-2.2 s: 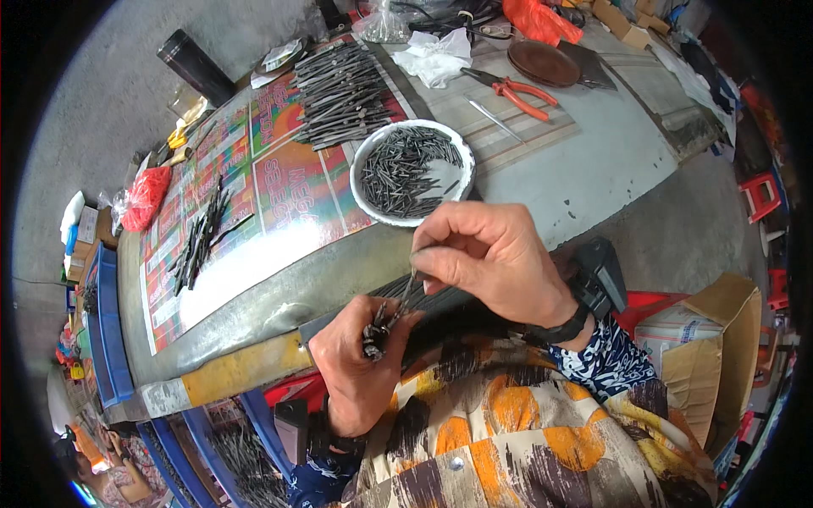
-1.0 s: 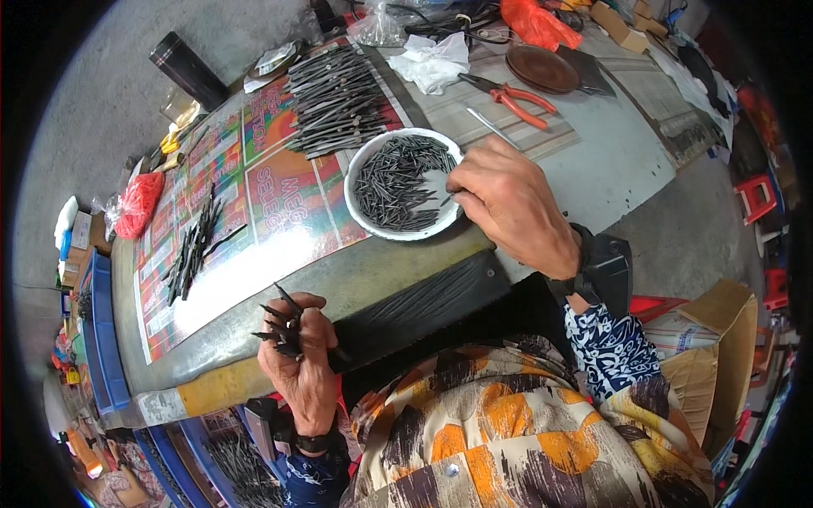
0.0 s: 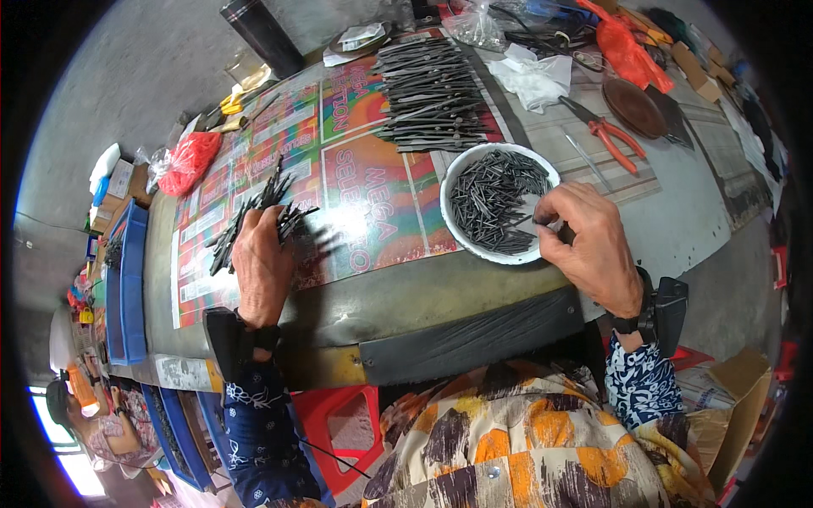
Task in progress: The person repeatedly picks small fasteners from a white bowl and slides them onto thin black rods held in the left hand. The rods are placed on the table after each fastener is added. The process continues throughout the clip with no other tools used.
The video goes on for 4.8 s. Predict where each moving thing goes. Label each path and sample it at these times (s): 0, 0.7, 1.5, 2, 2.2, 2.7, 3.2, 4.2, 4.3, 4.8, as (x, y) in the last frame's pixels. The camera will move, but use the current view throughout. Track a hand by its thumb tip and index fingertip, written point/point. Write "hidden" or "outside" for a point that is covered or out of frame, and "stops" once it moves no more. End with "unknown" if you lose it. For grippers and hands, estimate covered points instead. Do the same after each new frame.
bundle of thin black rods: (287, 222) (349, 289) (439, 355) (449, 367) (451, 358) (458, 346) (359, 171) (420, 57) stops
thin black rod: (300, 215) (415, 260) (513, 325) (509, 323) (504, 321) (505, 320) hidden hidden hidden hidden
small dark fastener: (535, 222) (526, 264) (533, 294) (528, 290) (520, 291) (521, 296) hidden hidden hidden hidden
left hand: (281, 236)/(278, 207) (397, 287)/(387, 276) (492, 342)/(476, 341) (481, 343)/(482, 337) (482, 333)/(474, 335) (473, 348)/(481, 316) (396, 170)/(389, 168) (460, 66)/(428, 45) (459, 66)/(434, 48) (442, 75)/(426, 56)
right hand: (543, 229)/(549, 217) (536, 280)/(528, 252) (544, 292)/(535, 282) (533, 293)/(525, 287) (524, 292)/(520, 285) (529, 292)/(530, 288) (549, 262)/(552, 256) (536, 293)/(546, 278) (536, 293)/(546, 277) (545, 281)/(550, 266)

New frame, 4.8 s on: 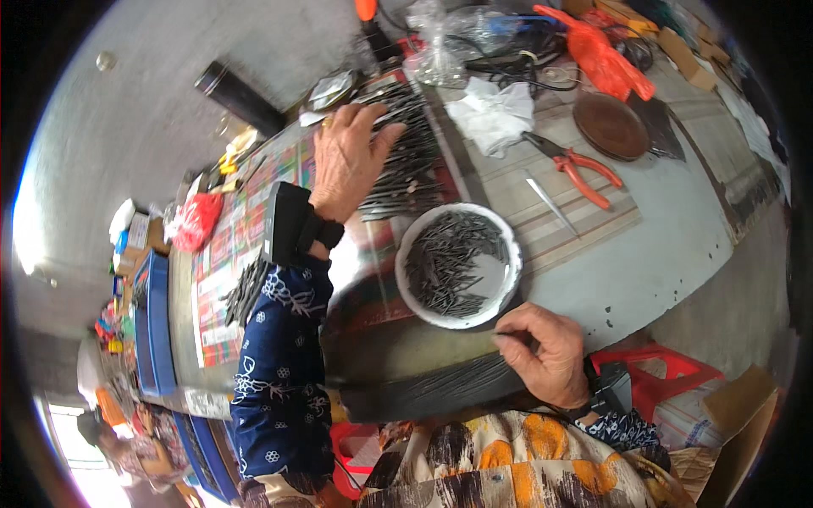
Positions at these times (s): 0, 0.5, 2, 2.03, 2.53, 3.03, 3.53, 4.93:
loose pile of black rods: (246, 290) (258, 268) (290, 279) (290, 279) (277, 307) stops
thin black rod: hidden hidden hidden hidden (281, 277) (305, 321) (326, 326) (417, 361)
left hand: (398, 132)/(382, 113) (264, 282)/(259, 270) (270, 258)/(272, 252) (270, 259)/(272, 254) (265, 290)/(262, 285) (314, 343)/(306, 340) (339, 334)/(333, 325) (420, 379)/(419, 366)
right hand: (497, 340)/(502, 326) (507, 320)/(510, 316) (506, 312)/(506, 310) (505, 313)/(505, 311) (509, 301)/(513, 293) (492, 283)/(486, 273) (485, 271)/(491, 273) (442, 391)/(443, 383)

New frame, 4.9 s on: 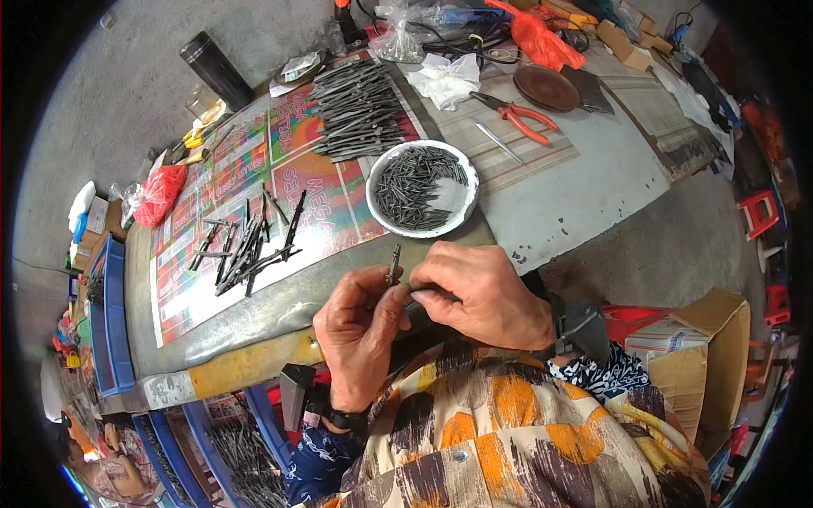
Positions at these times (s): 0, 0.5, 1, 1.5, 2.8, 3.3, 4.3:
thin black rod: (394, 268) (413, 271) (419, 281) (416, 280) (342, 280) (310, 273) (294, 207)
thin black rod: (295, 221) (295, 221) (295, 221) (295, 221) (295, 221) (295, 221) (279, 209)
small dark fastener: (412, 291) (430, 241) (429, 249) (422, 257) hidden hidden hidden
left hand: (399, 286)/(395, 276) (411, 293)/(411, 282) (419, 301)/(412, 285) (412, 298)/(407, 287) (340, 297)/(335, 287) (308, 293)/(301, 285) (290, 218)/(282, 214)
right hand: (421, 296)/(423, 283) (439, 237)/(433, 236) (439, 242)/(433, 243) (423, 251)/(419, 249) (453, 203)/(456, 208) (455, 206)/(446, 198) (455, 216)/(453, 199)

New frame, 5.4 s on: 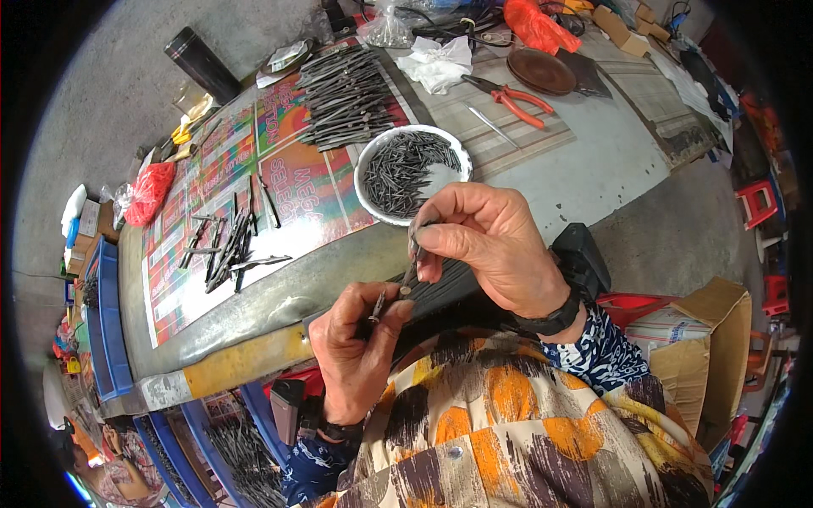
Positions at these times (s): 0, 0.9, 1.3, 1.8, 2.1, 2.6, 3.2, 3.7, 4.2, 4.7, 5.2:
thin black rod: (377, 307) (391, 310) (407, 310) (267, 268) (263, 259) (278, 272) (305, 294) (369, 316) (377, 323) (387, 324) (397, 324)
thin black rod: (409, 276) (416, 270) (414, 277) (273, 260) hidden hidden hidden hidden hidden hidden hidden
thin black rod: (260, 263) (260, 263) (260, 263) (268, 261) (272, 260) (272, 254) (331, 265) (404, 284) (414, 290) stops
small dark fastener: (415, 241) (422, 242) (422, 257) hidden hidden hidden hidden hidden hidden hidden hidden
small dark fastener: hidden hidden hidden hidden hidden hidden (441, 179) (424, 248) (425, 255) (416, 262) (419, 264)
left hand: (399, 303)/(392, 297) (403, 301)/(397, 293) (403, 302)/(395, 293) (257, 276)/(258, 265) (253, 274)/(254, 254) (258, 277)/(258, 260) (327, 284)/(323, 276) (399, 306)/(384, 302) (406, 313)/(393, 313) (403, 306)/(391, 306) (403, 307)/(392, 303)
right hand: (424, 234)/(415, 231) (425, 238)/(421, 239) (427, 250)/(428, 250) (458, 208)/(459, 198) (456, 196)/(452, 194) (430, 194)/(438, 198) (452, 180)/(452, 178) (435, 246)/(426, 237) (429, 245)/(423, 246) (419, 263)/(414, 253) (424, 264)/(424, 259)

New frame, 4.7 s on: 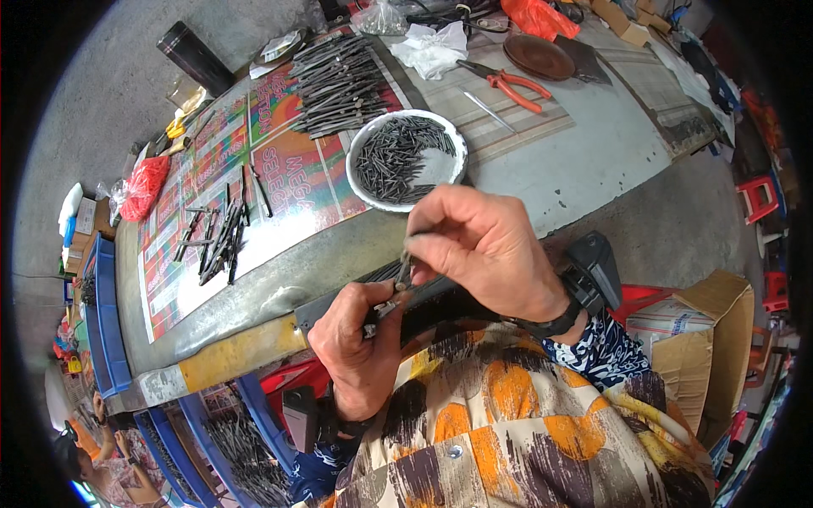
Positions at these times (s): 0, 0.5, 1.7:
left hand: (396, 294)/(383, 295) (397, 296)/(384, 291) (213, 272)/(207, 259)
right hand: (411, 249)/(406, 240) (416, 250)/(416, 246) (443, 176)/(441, 171)

